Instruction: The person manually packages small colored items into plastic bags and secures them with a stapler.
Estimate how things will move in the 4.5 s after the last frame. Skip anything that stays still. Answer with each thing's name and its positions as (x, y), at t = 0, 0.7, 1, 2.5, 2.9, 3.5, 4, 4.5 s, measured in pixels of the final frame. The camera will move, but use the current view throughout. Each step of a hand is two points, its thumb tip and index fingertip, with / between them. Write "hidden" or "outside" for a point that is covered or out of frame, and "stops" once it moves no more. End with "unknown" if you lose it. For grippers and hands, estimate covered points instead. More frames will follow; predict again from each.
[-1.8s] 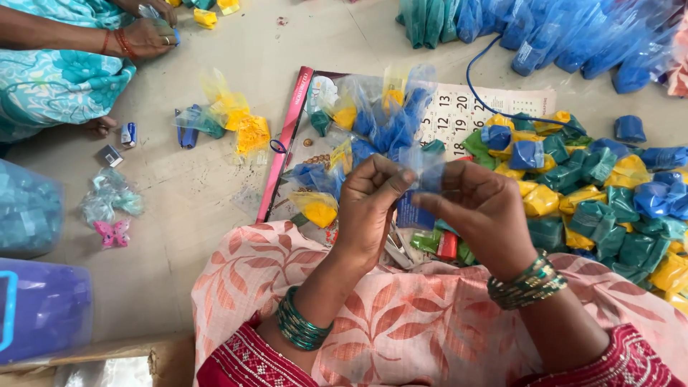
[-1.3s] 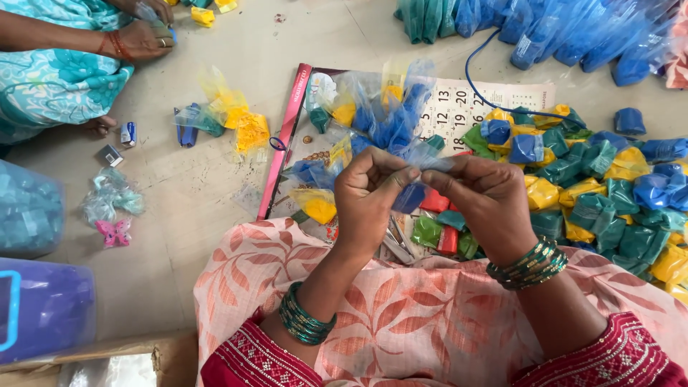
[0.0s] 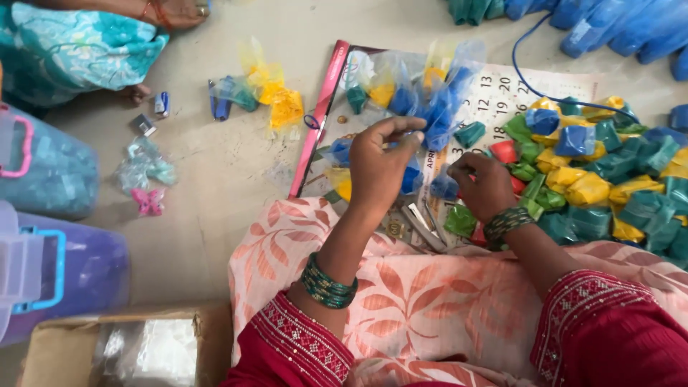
blue powder packet in clear plastic: (444, 186) (446, 173) (447, 181) (440, 181) (438, 182) (476, 155) (469, 160) (460, 153)
left hand: (420, 137)/(421, 124) (420, 141)/(423, 129) (423, 141)/(426, 128) (420, 154)/(424, 139) (423, 154)/(428, 140) (471, 177)/(456, 151) (460, 154)/(456, 154) (453, 148)/(447, 150)
right hand: (451, 173)/(454, 171) (456, 166)/(458, 164) (454, 174)/(458, 174) (454, 170)/(459, 172) (454, 173)/(456, 176) (510, 124)/(504, 120) (494, 132)/(498, 103) (467, 175)/(472, 123)

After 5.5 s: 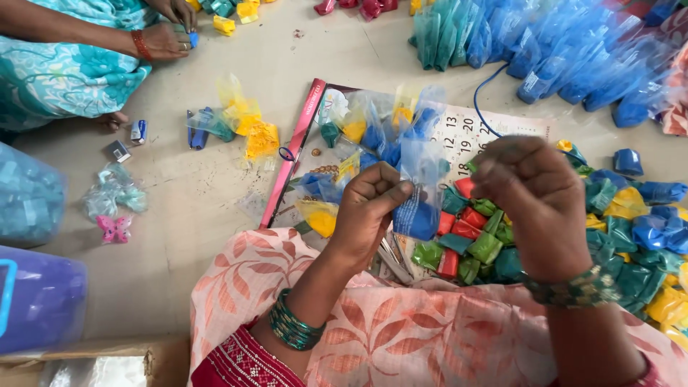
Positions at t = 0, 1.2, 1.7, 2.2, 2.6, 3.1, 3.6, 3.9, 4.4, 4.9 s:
blue powder packet in clear plastic: (418, 198) (414, 219) (408, 193) (421, 198) (400, 185) (395, 184) (416, 198) (410, 190) (404, 183) (400, 187)
left hand: (407, 186)/(397, 189) (413, 197)/(405, 197) (397, 177)/(392, 181) (410, 185)/(407, 187) (390, 173)/(385, 177) (382, 175)/(378, 180) (406, 186)/(403, 188) (400, 179)/(395, 186) (391, 172)/(386, 183) (383, 170)/(380, 179)
right hand: (490, 170)/(491, 155) (465, 203)/(461, 189) (431, 212)/(442, 195) (431, 186)/(441, 181) (533, 166)/(618, 157) (415, 208)/(416, 192) (432, 185)/(439, 179) (415, 204)/(423, 168) (403, 215)/(426, 187) (430, 199)/(430, 175)

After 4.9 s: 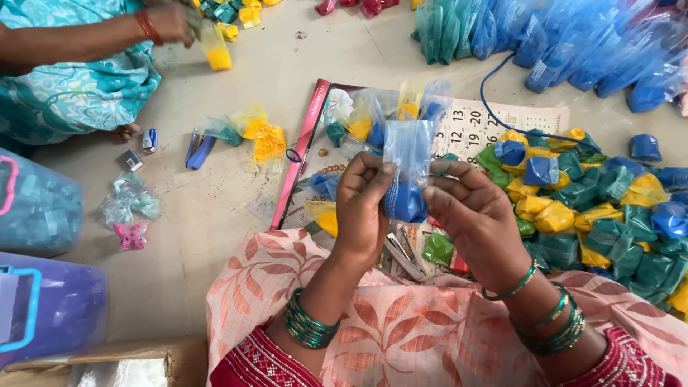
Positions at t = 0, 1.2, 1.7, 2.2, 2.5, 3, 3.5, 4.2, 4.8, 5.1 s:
blue powder packet in clear plastic: (406, 182) (417, 178) (430, 193) (430, 207) (428, 207) (423, 205) (440, 199) (435, 202) (423, 205) (426, 198)
left hand: (389, 166)/(386, 174) (404, 168)/(398, 179) (421, 179)/(412, 172) (412, 180)/(422, 171) (410, 181)/(422, 178) (409, 175)/(415, 180) (432, 188)/(435, 174) (421, 181)/(429, 173) (409, 181)/(418, 179) (415, 185)/(418, 159)
right hand: (438, 193)/(436, 168) (417, 203)/(433, 159) (444, 180)/(442, 177) (452, 179)/(441, 171) (453, 183)/(438, 179) (437, 195)/(430, 185) (448, 180)/(446, 163) (447, 183)/(442, 173) (439, 191)/(429, 172) (439, 185)/(435, 175)

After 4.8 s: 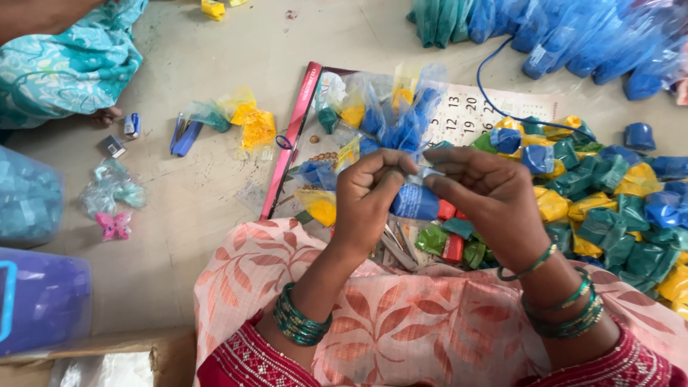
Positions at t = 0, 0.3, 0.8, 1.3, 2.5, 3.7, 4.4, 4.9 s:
blue powder packet in clear plastic: (416, 197) (420, 190) (417, 195) (414, 193) (408, 192) (401, 194) (383, 173) (365, 171)
silver metal stapler: (399, 247) (399, 247) (399, 247) (399, 247) (399, 247) (399, 247) (399, 247) (382, 236)
left hand: (402, 172)/(412, 170) (408, 176)/(412, 149) (411, 176)/(412, 180) (396, 172)/(406, 174) (407, 183)/(410, 176) (408, 188)/(406, 178) (394, 167)/(393, 166) (370, 159)/(379, 155)
right hand: (433, 182)/(423, 163) (433, 176)/(429, 166) (430, 183)/(424, 170) (438, 187)/(425, 176) (430, 184)/(427, 174) (421, 194)/(420, 181) (401, 184)/(402, 176) (382, 251)/(396, 224)

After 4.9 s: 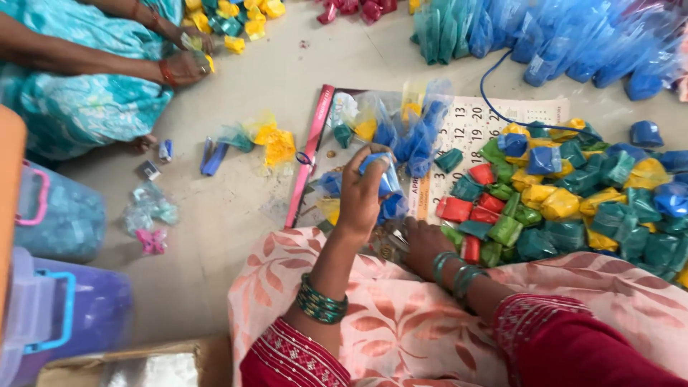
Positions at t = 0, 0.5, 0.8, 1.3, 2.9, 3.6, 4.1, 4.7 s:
blue powder packet in clear plastic: (378, 172) (390, 174) (429, 165) (449, 162) (382, 176) (661, 185) (651, 154) (651, 154)
silver metal stapler: (398, 238) (435, 210) (435, 213) (438, 212) (413, 252) (426, 247) stops
blue powder packet in clear plastic: (419, 158) (419, 158) (419, 158) (419, 158) (419, 158) (419, 158) (421, 156) (446, 156)
left hand: (382, 161)/(390, 157) (402, 177)/(408, 175) (414, 184)/(419, 184) (428, 192)/(431, 188) (371, 157)/(382, 169) (364, 153)/(372, 152) (357, 152)/(363, 152) (415, 172)/(428, 151)
right hand: (398, 252)/(410, 225) (437, 233)/(417, 201) (429, 229)/(419, 205) (430, 226)/(418, 208) (408, 239)/(421, 226) (679, 176)/(685, 190) (423, 168)/(432, 148) (483, 138)/(479, 137)

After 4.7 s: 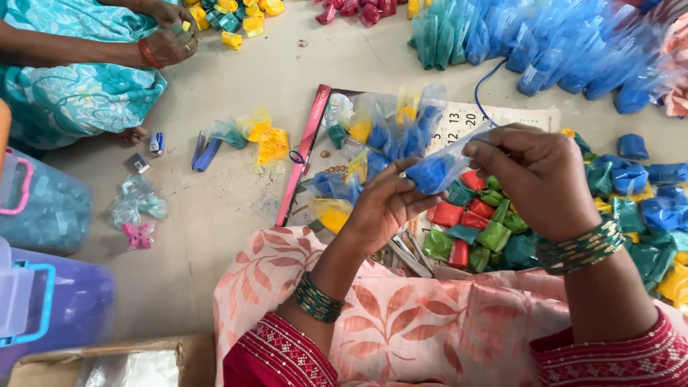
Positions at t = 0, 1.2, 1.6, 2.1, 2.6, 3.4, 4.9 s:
blue powder packet in clear plastic: (436, 170) (446, 186) (475, 169) (464, 181) (454, 160) (471, 180) (447, 193)
left hand: (407, 182)/(420, 161) (416, 189)/(424, 196) (436, 206)/(450, 196) (436, 211)/(438, 204) (433, 204)/(443, 186) (450, 218)/(458, 207) (446, 197)/(435, 188)
right hand: (475, 152)/(471, 151) (481, 175)/(482, 170) (511, 148)/(511, 138) (504, 164)/(508, 152) (521, 162)/(543, 125) (487, 175)/(499, 171) (466, 197)/(472, 198)

